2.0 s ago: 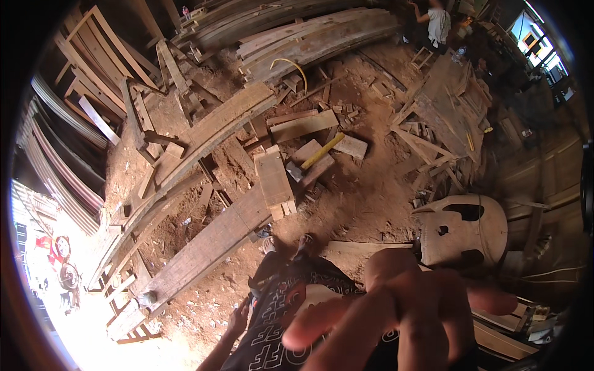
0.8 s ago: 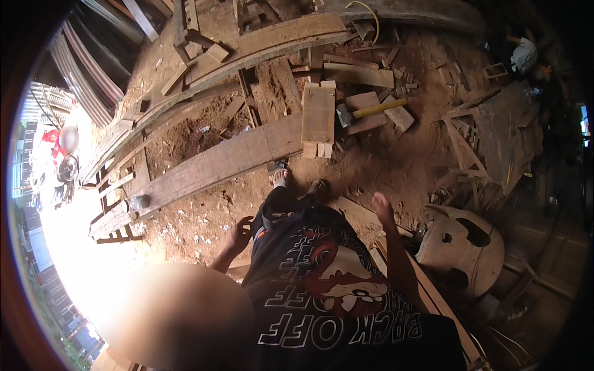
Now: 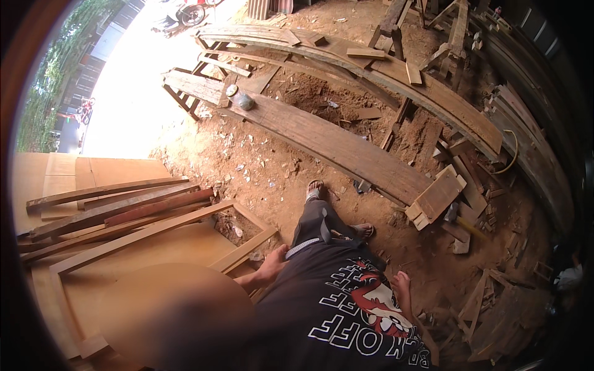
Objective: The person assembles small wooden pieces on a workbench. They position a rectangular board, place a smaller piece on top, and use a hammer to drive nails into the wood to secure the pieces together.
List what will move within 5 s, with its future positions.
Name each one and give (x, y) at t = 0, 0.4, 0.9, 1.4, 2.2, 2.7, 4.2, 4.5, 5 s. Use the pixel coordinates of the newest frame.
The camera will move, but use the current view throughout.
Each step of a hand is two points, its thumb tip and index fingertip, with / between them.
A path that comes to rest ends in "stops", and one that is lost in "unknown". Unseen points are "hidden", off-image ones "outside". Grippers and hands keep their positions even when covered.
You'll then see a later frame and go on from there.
yellow-handled hammer: (463, 223) (463, 223) (463, 223) (463, 223) (463, 223) (459, 227) (369, 196) stops
left hand: (296, 259)/(291, 255) (252, 229)/(261, 227) (278, 154)/(282, 150) (284, 186)/(287, 180) (281, 196)/(281, 193) (251, 214)/(251, 212) (256, 161)/(258, 162) (245, 170)/(248, 172) (257, 152)/(258, 155)
right hand: (397, 273)/(397, 270) (400, 270)/(402, 270) (420, 194)/(447, 196) (416, 205)/(446, 199) (444, 203)/(454, 193) (467, 240)/(470, 225) (358, 217)/(370, 212) (359, 218)/(372, 212) (364, 214)/(372, 212)

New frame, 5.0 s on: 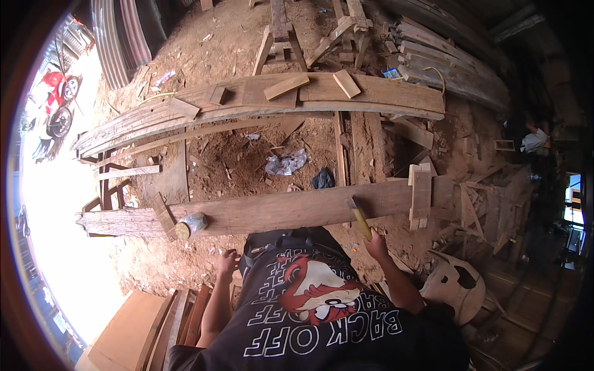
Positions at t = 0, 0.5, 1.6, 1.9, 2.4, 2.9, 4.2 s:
yellow-handled hammer: (361, 220) (369, 208) (371, 200) stops
short narrow wooden block: (286, 86) (286, 86) (286, 86) (286, 86) (286, 86) (272, 80) (285, 178)
thin rectangular plywood board: (268, 93) (268, 93) (268, 93) (268, 93) (268, 93) (268, 93) (271, 182)
left hand: (235, 251)/(235, 249) (236, 256)/(236, 254) (251, 252)/(249, 250) (252, 262)/(252, 261) (257, 287)/(257, 285) (259, 283)/(259, 281) (269, 187)/(261, 178)
right hand: (365, 238)/(369, 231) (380, 226)/(381, 215) (389, 203)/(387, 197) (366, 157)/(363, 143) (282, 113)/(265, 85) (279, 91)/(274, 75) (276, 189)/(281, 171)

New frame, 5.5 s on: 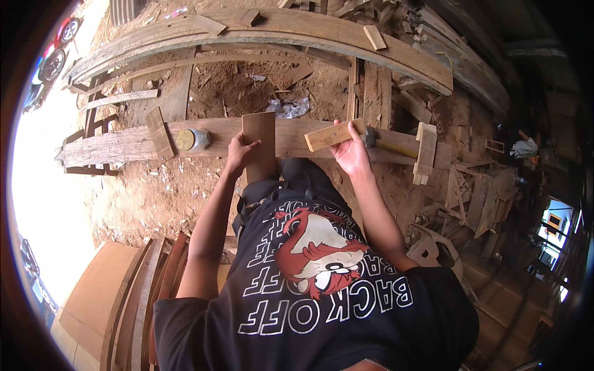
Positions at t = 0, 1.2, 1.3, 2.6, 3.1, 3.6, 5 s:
yellow-handled hammer: (390, 147) (390, 147) (383, 146) (330, 158) (316, 157) (321, 156) (321, 152)
short narrow wooden block: (334, 135) (316, 138) (316, 138) (307, 133) stops
left hand: (260, 142)/(255, 135) (297, 141)/(310, 156) (297, 141)/(309, 157) (266, 167)/(260, 159) (213, 248)/(209, 246) (216, 243)/(213, 241) (211, 249)/(210, 247)
right hand: (350, 124)/(343, 123) (380, 158)/(385, 136) (383, 162)/(384, 140) (335, 176)/(340, 158) (322, 173)/(328, 156) (326, 170)/(335, 156) (328, 169)/(333, 149)

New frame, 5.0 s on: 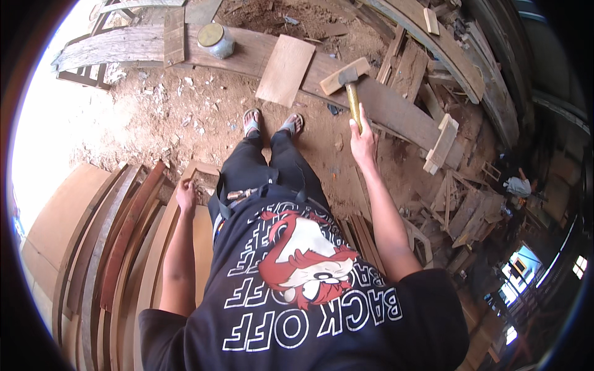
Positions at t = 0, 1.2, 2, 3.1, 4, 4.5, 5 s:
yellow-handled hammer: (354, 100) (391, 122) (396, 122) stops
short narrow wooden block: (344, 76) (347, 73) (380, 83) (356, 101) (336, 68) (344, 84) (346, 87)
thin rectangular plywood board: (285, 70) (285, 70) (285, 70) (285, 70) (306, 41) (336, 58) (346, 55)
left hand: (191, 182)/(189, 179) (335, 91)/(329, 72) (347, 87)/(356, 96) (332, 82)/(321, 92) (298, 76)/(302, 37) (301, 77)/(340, 58) (307, 71)/(348, 56)
right hand: (353, 121)/(363, 103) (384, 136)/(396, 132) (398, 134)/(405, 126) (364, 111)/(371, 95) (331, 92)/(342, 69) (326, 90)/(337, 72) (327, 90)/(333, 77)

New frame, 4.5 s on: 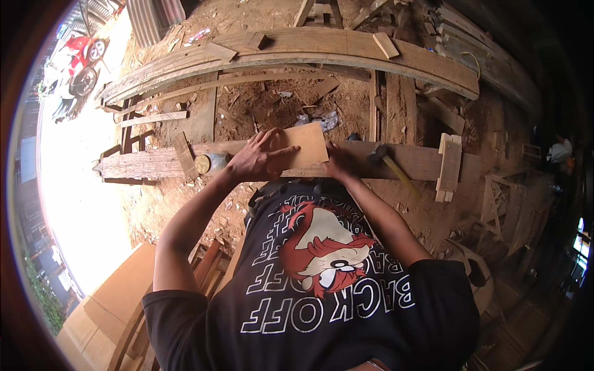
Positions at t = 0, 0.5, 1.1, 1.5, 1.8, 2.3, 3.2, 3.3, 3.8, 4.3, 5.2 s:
short narrow wooden block: (329, 154) (333, 156) (339, 156) (342, 154) (340, 158) (342, 157) (324, 154) stops
thin rectangular plywood board: (297, 147) (303, 142) (304, 142) (306, 140) (309, 141) (311, 141) (297, 137) stops
left hand: (278, 174)/(299, 147) (280, 168)/(304, 144) (282, 166)/(308, 144) (285, 163)/(311, 143) (284, 162)/(311, 143) (284, 160)/(311, 142) (268, 152)/(297, 137) stops
right hand: (318, 163)/(322, 143) (320, 163)/(322, 149) (313, 164)/(318, 143) (317, 161)/(328, 139) (321, 166)/(337, 143) (324, 165)/(338, 146) (356, 246)/(341, 244) (345, 249)/(325, 248) (338, 247)/(322, 242) stops

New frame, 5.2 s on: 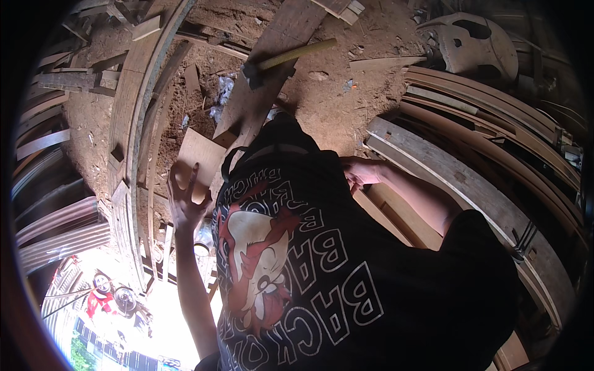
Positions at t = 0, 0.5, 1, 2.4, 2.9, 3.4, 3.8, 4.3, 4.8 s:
short narrow wooden block: (226, 139) (226, 139) hidden hidden hidden (235, 124) (236, 125) (238, 125) (244, 128)
thin rectangular plywood board: (197, 162) (196, 162) (204, 160) (205, 156) (207, 155) (209, 154) (210, 153) (210, 154) (215, 159)
left hand: (206, 190)/(197, 163) (207, 190)/(197, 164) (209, 189)/(200, 162) (220, 185)/(204, 158) stops
right hand: (335, 166)/(327, 175) (334, 165)/(327, 174) (325, 82)/(325, 58) unknown

